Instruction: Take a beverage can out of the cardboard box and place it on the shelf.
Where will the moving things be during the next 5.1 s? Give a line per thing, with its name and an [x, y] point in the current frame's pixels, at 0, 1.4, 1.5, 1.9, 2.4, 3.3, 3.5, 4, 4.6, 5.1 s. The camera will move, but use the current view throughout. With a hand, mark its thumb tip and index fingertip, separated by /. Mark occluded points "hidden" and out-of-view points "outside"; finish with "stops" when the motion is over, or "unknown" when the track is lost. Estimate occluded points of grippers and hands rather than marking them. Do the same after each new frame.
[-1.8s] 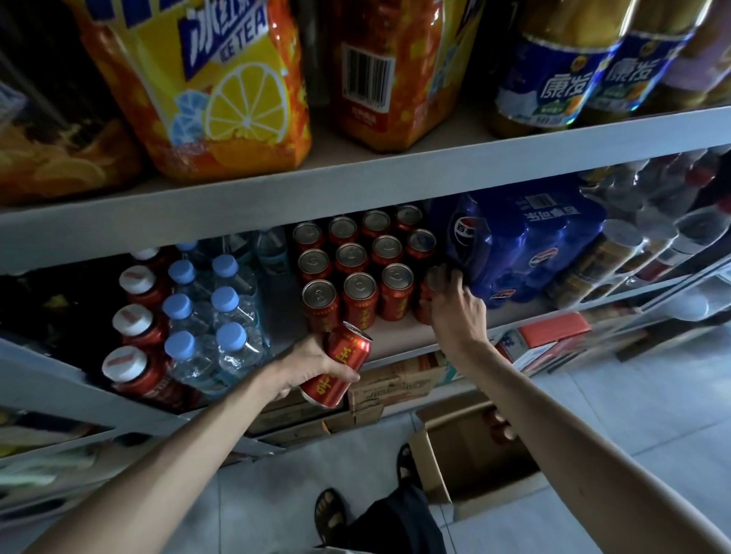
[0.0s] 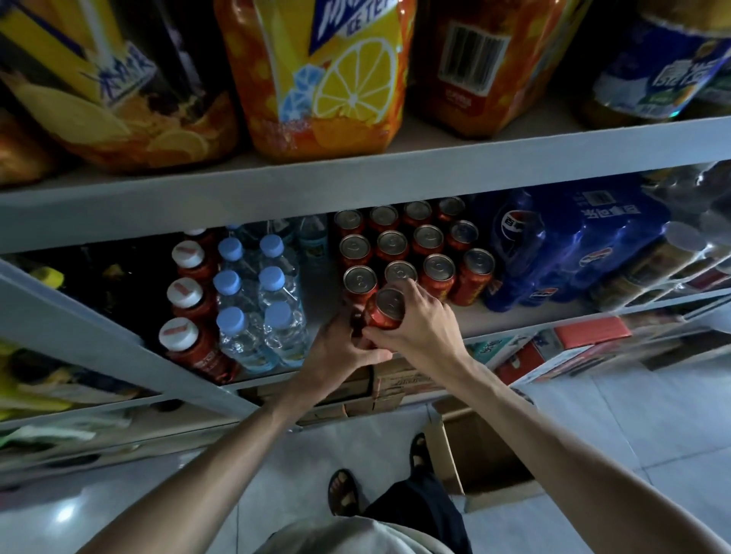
red beverage can: [382, 316] [367, 324] [368, 323] [367, 324] [377, 321] [371, 324] [373, 323] [378, 320] [492, 302] [492, 302]
left hand: [390, 354]/[372, 312] [371, 353]/[351, 320] [373, 352]/[351, 316] [354, 348]/[351, 326] [362, 337]/[342, 298] [359, 352]/[349, 326] [363, 352]/[347, 326] [378, 350]/[367, 323] [461, 353]/[465, 312] [458, 349]/[465, 312]
right hand: [363, 327]/[387, 284] [359, 346]/[377, 300] [360, 346]/[378, 298] [358, 348]/[375, 302] [361, 343]/[382, 299] [360, 349]/[378, 302] [362, 349]/[380, 301] [367, 339]/[390, 299] [476, 315]/[501, 280] [472, 316]/[503, 285]

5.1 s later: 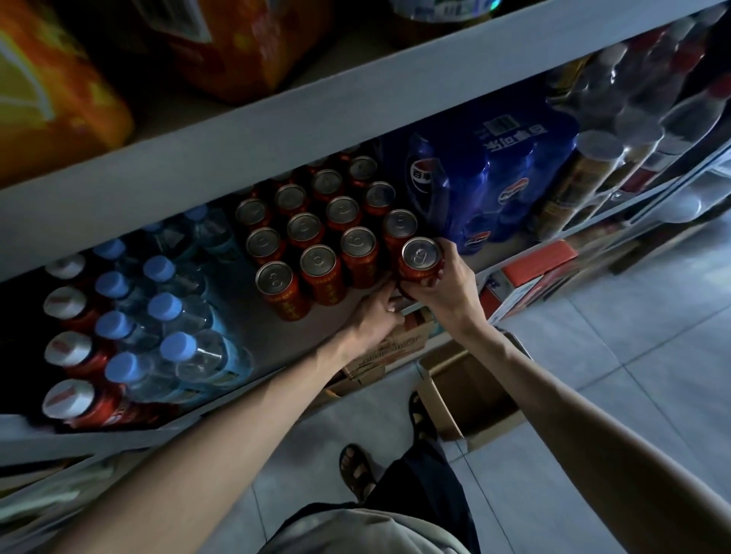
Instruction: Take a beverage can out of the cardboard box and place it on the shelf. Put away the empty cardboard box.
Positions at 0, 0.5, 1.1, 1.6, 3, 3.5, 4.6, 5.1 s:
red beverage can: [418, 265] [393, 280] [305, 285] [374, 241] [402, 194] stops
left hand: [400, 321]/[401, 279] [345, 329]/[346, 310] [329, 325]/[300, 287] [390, 285]/[362, 226] [424, 224]/[387, 187] [398, 239]/[367, 199] [535, 383]/[537, 380] [483, 377]/[483, 374]
right hand: [403, 285]/[429, 244] [370, 298]/[398, 257] [285, 311]/[316, 252] [348, 270]/[387, 213] [455, 284]/[449, 266] [452, 298]/[445, 287] [566, 413]/[567, 401] [509, 368]/[511, 360]

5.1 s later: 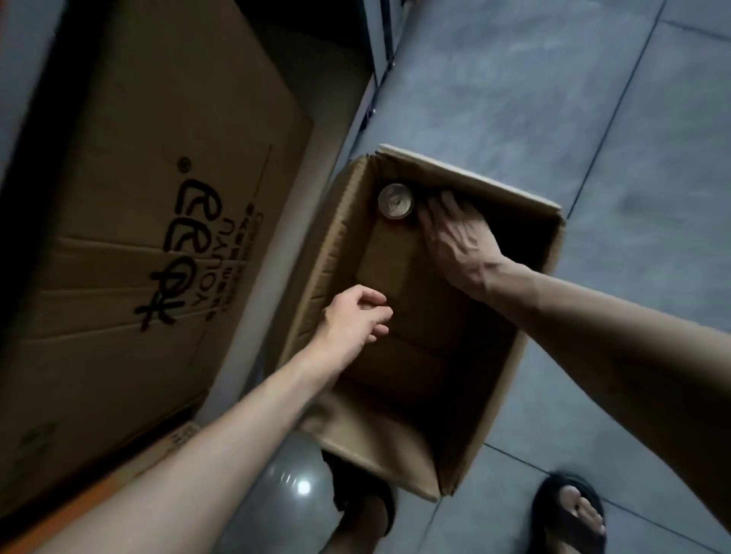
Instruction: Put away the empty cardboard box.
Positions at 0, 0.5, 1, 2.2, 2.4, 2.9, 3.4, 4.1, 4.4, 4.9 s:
red beverage can: [437, 217] [421, 267] [357, 314] hidden hidden hidden hidden hidden hidden hidden
left hand: [388, 314]/[385, 304] [404, 321]/[377, 268] [388, 323]/[367, 291] unknown
right hand: [437, 228]/[432, 206] [433, 281]/[434, 248] [378, 238]/[378, 203] unknown

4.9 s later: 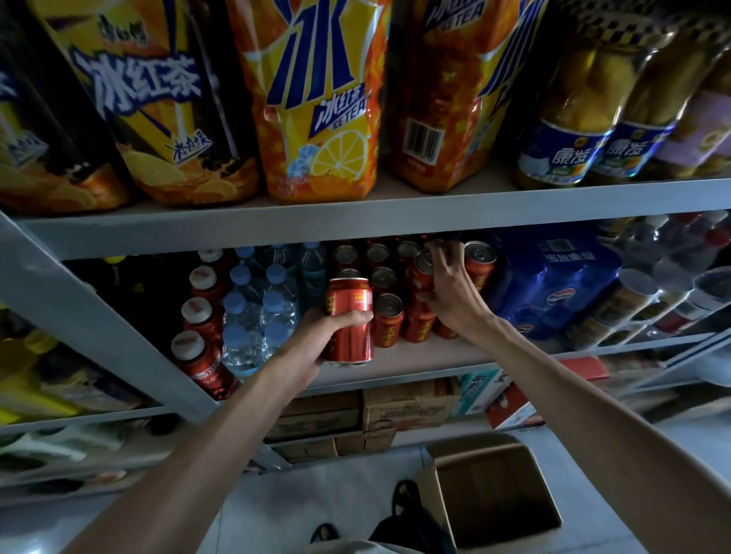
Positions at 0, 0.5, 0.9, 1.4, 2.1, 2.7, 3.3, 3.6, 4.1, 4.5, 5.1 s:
red beverage can: [349, 320] [349, 317] [349, 315] [353, 313] [357, 310] [358, 309] [364, 286] [391, 293] [391, 276] stops
left hand: [371, 319]/[359, 305] [370, 317]/[354, 301] [374, 314]/[357, 300] [373, 313]/[361, 300] [378, 309]/[367, 294] [380, 310]/[370, 296] [388, 292]/[382, 274] [405, 301]/[400, 281] [408, 286]/[400, 255] [411, 295]/[389, 261] [406, 307]/[387, 266]
right hand: [424, 298]/[427, 245] [421, 292]/[432, 238] [426, 293]/[433, 239] [426, 295]/[438, 241] [424, 293]/[438, 235] [421, 294]/[438, 233] [386, 330]/[398, 293] [374, 332]/[395, 308] [398, 338]/[400, 330] [397, 331]/[397, 325] [398, 313]/[396, 315]

